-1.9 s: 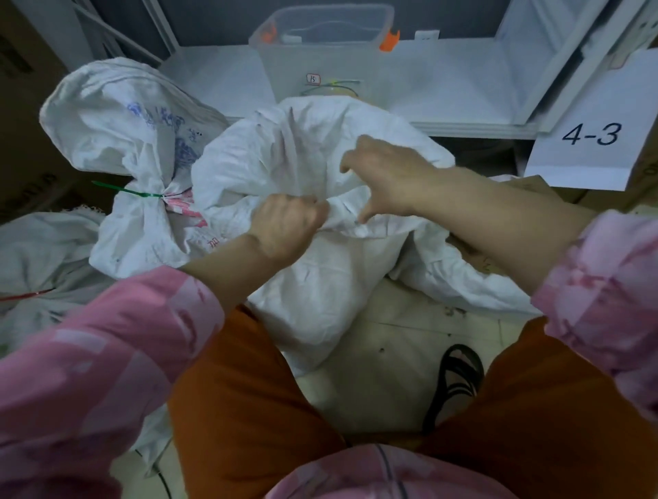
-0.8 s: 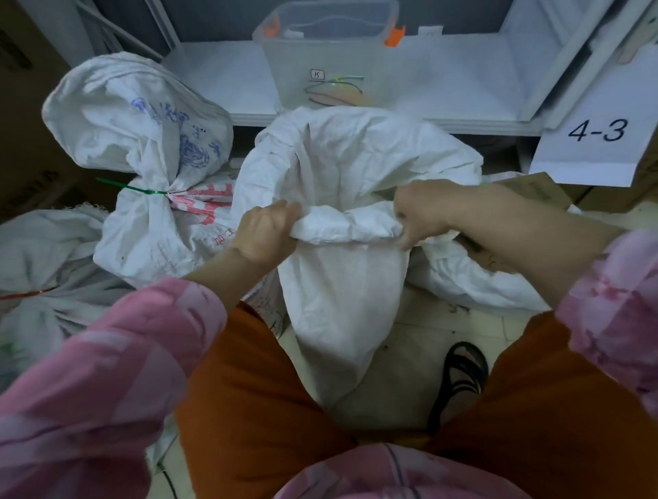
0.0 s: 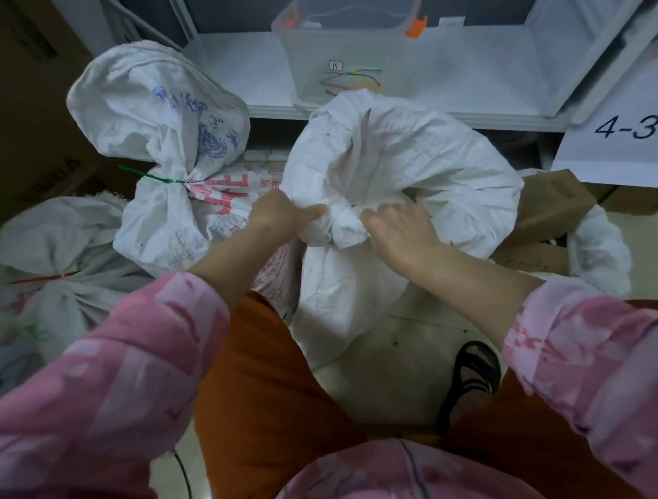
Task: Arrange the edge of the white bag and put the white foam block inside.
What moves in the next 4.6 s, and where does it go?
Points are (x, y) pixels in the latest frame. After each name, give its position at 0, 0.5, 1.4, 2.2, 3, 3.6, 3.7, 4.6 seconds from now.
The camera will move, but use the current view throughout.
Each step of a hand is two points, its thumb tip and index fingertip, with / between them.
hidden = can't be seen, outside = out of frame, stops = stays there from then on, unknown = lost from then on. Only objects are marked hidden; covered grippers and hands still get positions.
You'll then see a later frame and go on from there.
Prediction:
white woven bag: (386, 206) (391, 202) (387, 279) (386, 300) (364, 301) (357, 312) stops
left hand: (325, 203)/(284, 210) (300, 198)/(294, 193) (330, 212)/(315, 224) (339, 196)/(330, 208) (296, 223)/(298, 233) (327, 192)/(318, 202) (322, 188)/(312, 205) (373, 188)/(366, 183)
right hand: (381, 224)/(373, 218) (395, 260)/(384, 264) (343, 200)/(339, 209) (378, 211)/(387, 213) (385, 208)/(379, 211) (370, 181)/(379, 166) (369, 208)/(380, 195) (380, 200)/(380, 199)

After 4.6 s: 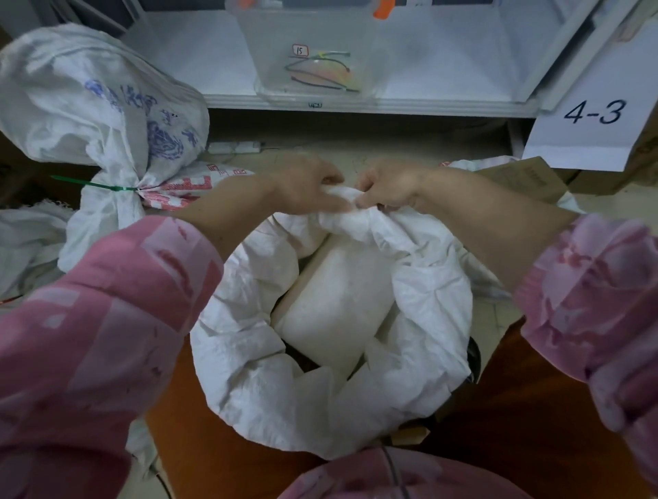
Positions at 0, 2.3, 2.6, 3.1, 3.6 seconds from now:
white woven bag: (334, 324) (329, 292) (328, 272) (342, 215) (337, 238)
left hand: (347, 192)/(339, 184) (337, 136)/(328, 152) (382, 189)/(347, 188) (337, 200)/(349, 195) (415, 284)/(411, 267)
right hand: (356, 205)/(356, 203) (421, 223)/(418, 223) (406, 206)/(412, 197) (442, 135)/(447, 128) (420, 249)/(423, 243)

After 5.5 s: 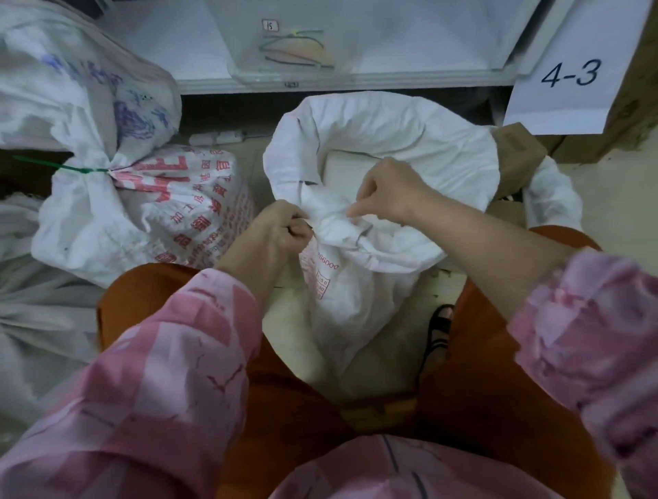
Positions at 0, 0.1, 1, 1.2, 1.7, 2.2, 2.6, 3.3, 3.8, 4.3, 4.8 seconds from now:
white woven bag: (370, 211) (368, 207) (370, 205) (367, 219) (354, 248) (361, 247) (359, 259) (347, 258) (345, 260) (331, 260) (340, 261)
left hand: (305, 225)/(285, 215) (304, 228)/(285, 218) (276, 187)/(276, 185) (275, 194)/(275, 189) (268, 176)/(266, 194) (298, 176)/(298, 186) (290, 187)/(295, 192) (298, 150)/(295, 159) (356, 155)/(345, 156) (306, 143)/(296, 151) (367, 168)/(348, 179)
right hand: (342, 216)/(366, 210) (328, 230)/(356, 202) (297, 233)/(308, 235) (345, 146)/(330, 125) (347, 158)/(347, 165) (335, 150)/(341, 122) (352, 161)/(355, 166) (378, 162)/(379, 158) (371, 169)/(380, 163) (382, 180)/(391, 182) (394, 178)/(398, 179)

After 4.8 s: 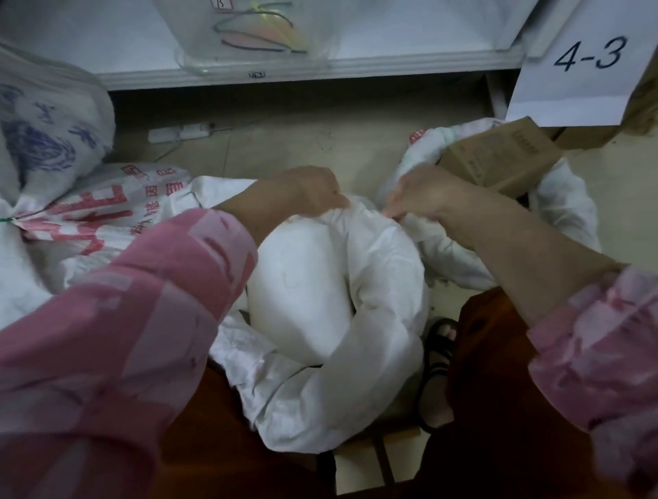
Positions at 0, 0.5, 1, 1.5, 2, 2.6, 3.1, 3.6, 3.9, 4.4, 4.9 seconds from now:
white woven bag: (324, 314) (319, 309) (320, 299) (340, 303) (329, 299) (337, 287) (343, 288) (342, 280) (334, 275) (319, 254) (314, 282)
left hand: (352, 195)/(329, 205) (346, 185)/(322, 190) (327, 183)/(340, 185) (347, 168)/(340, 183) (342, 182)/(334, 153) (293, 166)/(293, 173) (308, 155)/(311, 169) (258, 204)/(252, 186) unknown
right hand: (386, 211)/(391, 212) (369, 242)/(375, 240) (390, 240)/(384, 238) (368, 196)/(367, 194) (375, 192)/(372, 197) (398, 186)/(391, 195) (350, 173)/(355, 167) (378, 162)/(375, 175) (379, 168)/(372, 167) (395, 222)/(372, 204) (430, 314)/(417, 317)

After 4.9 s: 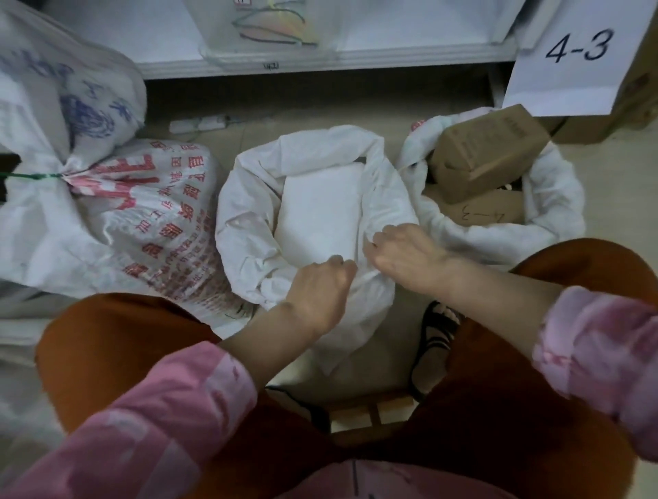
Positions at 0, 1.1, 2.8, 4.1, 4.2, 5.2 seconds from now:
white woven bag: (314, 237) (310, 233) (322, 171) (304, 183) stops
left hand: (335, 284)/(341, 281) (327, 251)/(327, 231) (277, 212)/(273, 209) unknown
right hand: (417, 270)/(404, 271) (370, 235)/(362, 240) (318, 223)/(343, 219) unknown

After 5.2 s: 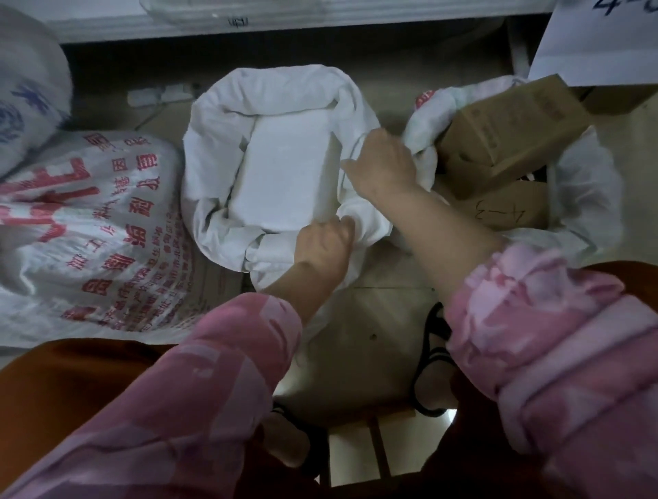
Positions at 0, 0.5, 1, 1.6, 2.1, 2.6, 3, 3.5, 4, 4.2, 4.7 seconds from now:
white woven bag: (288, 185) (284, 179) (298, 173) (289, 203) (305, 189) (316, 211) (325, 214) (323, 248) (316, 258) (314, 259) (315, 267)
left hand: (333, 236)/(340, 223) (308, 258)/(321, 236) (337, 249)/(337, 236) (221, 221)/(188, 223) (215, 195)/(227, 196) (209, 200)/(206, 199) (227, 149)/(242, 166) (243, 180)/(250, 184) (270, 155)/(252, 148) (266, 144)/(252, 169) (244, 145)/(254, 174)
right hand: (351, 145)/(363, 150) (381, 161)/(390, 155) (401, 161)/(423, 156) (310, 204)/(314, 199) (250, 123)/(223, 79) (263, 116)/(271, 119) (250, 109)/(249, 107) (301, 135)/(301, 129) (288, 141)/(287, 136) (284, 128)/(291, 116) (317, 143)/(317, 139)

